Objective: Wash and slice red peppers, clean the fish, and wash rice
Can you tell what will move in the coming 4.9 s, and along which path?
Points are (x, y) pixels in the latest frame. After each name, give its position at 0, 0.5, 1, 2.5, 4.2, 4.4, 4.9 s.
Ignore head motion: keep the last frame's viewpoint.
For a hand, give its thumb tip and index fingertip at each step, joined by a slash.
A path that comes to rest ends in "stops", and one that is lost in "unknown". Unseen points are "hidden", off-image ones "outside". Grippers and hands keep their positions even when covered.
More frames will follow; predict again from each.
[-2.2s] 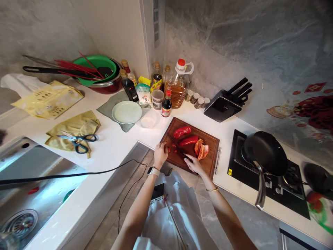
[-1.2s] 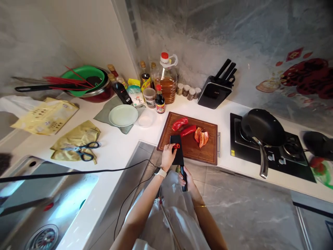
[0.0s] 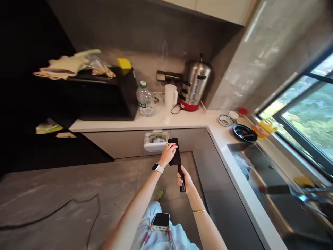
black kitchen cleaver: (176, 156) (173, 141) (218, 208) hidden hidden hidden hidden
left hand: (176, 149)/(179, 147) (163, 135)/(163, 132) (224, 198)/(228, 200) unknown
right hand: (181, 164)/(180, 177) (174, 147)/(173, 152) (204, 212)/(211, 212) outside outside outside outside

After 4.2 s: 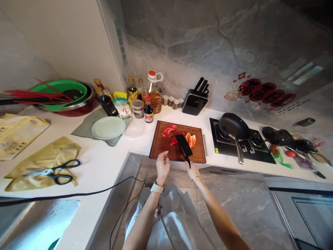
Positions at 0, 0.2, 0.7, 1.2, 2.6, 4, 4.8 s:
black kitchen cleaver: (185, 147) (184, 147) (183, 147) (179, 152) (189, 137) (188, 137) (189, 142)
long red pepper: (174, 140) (174, 140) (174, 140) (174, 140) (180, 136) stops
left hand: (166, 155)/(168, 151) (166, 156)/(168, 151) (167, 155)/(169, 151) (166, 155)/(167, 151) (179, 143)/(175, 142) (175, 142)/(173, 143) (174, 142)/(174, 144)
right hand: (186, 160)/(187, 162) (187, 161)/(188, 162) (185, 167)/(186, 168) (184, 167)/(186, 168) (190, 148)/(189, 154) (190, 145)/(188, 151) (190, 150)/(188, 156)

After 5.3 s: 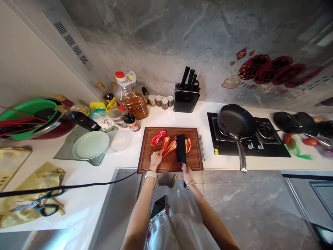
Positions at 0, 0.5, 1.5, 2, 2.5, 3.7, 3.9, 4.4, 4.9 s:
black kitchen cleaver: (182, 151) (185, 160) (179, 161) (177, 159) (185, 154) (178, 163) stops
long red pepper: (169, 147) (168, 151) (162, 161) (163, 160) (163, 159) (163, 154) stops
left hand: (161, 151)/(163, 154) (163, 155)/(165, 159) (160, 159)/(157, 166) (160, 159)/(157, 166) (153, 161)/(155, 162) (165, 162)/(166, 164) (165, 163)/(166, 165) (162, 164)/(162, 164) (161, 163)/(162, 163)
right hand: (184, 161)/(180, 168) (189, 170)/(190, 170) (191, 172)/(193, 168) (188, 171)/(190, 167) (194, 165)/(191, 171) (188, 177)/(188, 175) (188, 178)/(188, 174) (190, 178)/(189, 173) (187, 175)/(186, 176)

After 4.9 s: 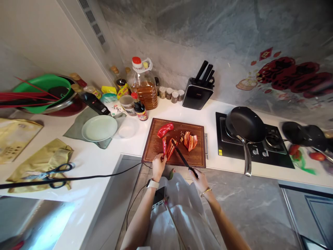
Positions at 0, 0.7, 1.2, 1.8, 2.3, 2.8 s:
black kitchen cleaver: (183, 157) (178, 147) (176, 152) (183, 154) (180, 153) (177, 151)
left hand: (165, 156)/(166, 156) (169, 155)/(169, 156) (169, 156)/(169, 157) (163, 152)/(164, 150) (163, 156)/(164, 155) (171, 152)/(171, 153)
right hand: (190, 170)/(188, 172) (183, 160)/(180, 164) (177, 161)/(178, 162) (190, 166)/(190, 167) (188, 165)/(189, 166) (184, 166)/(185, 168)

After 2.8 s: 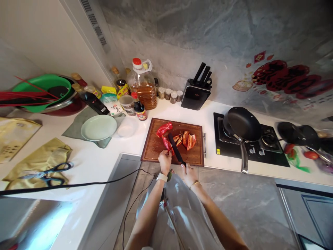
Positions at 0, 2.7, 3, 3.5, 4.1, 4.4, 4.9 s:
black kitchen cleaver: (176, 150) hidden (179, 146) (178, 155) (177, 149) (174, 153) (178, 144)
long red pepper: (166, 143) (171, 147) (169, 145) (166, 145) (166, 147) (165, 147) (172, 140)

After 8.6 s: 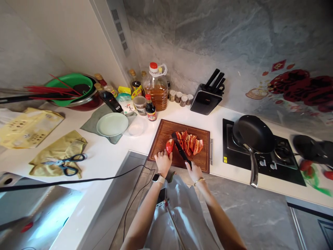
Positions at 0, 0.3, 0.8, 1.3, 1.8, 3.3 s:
black kitchen cleaver: (180, 149) (186, 158) (178, 148) (188, 149) (183, 145) (174, 150)
wrinkled red pepper: (170, 146) (169, 147) (169, 148) (169, 145) (169, 148) (162, 147)
left hand: (171, 153)/(166, 150) (169, 153)/(165, 147) (169, 153)/(165, 147) (168, 153)/(164, 148) (169, 154)/(164, 148) (159, 153)/(157, 151)
right hand: (186, 163)/(188, 164) (193, 167)/(196, 167) (185, 159)/(189, 156) (191, 156)/(194, 156) (193, 153)/(195, 151) (181, 162)/(183, 163)

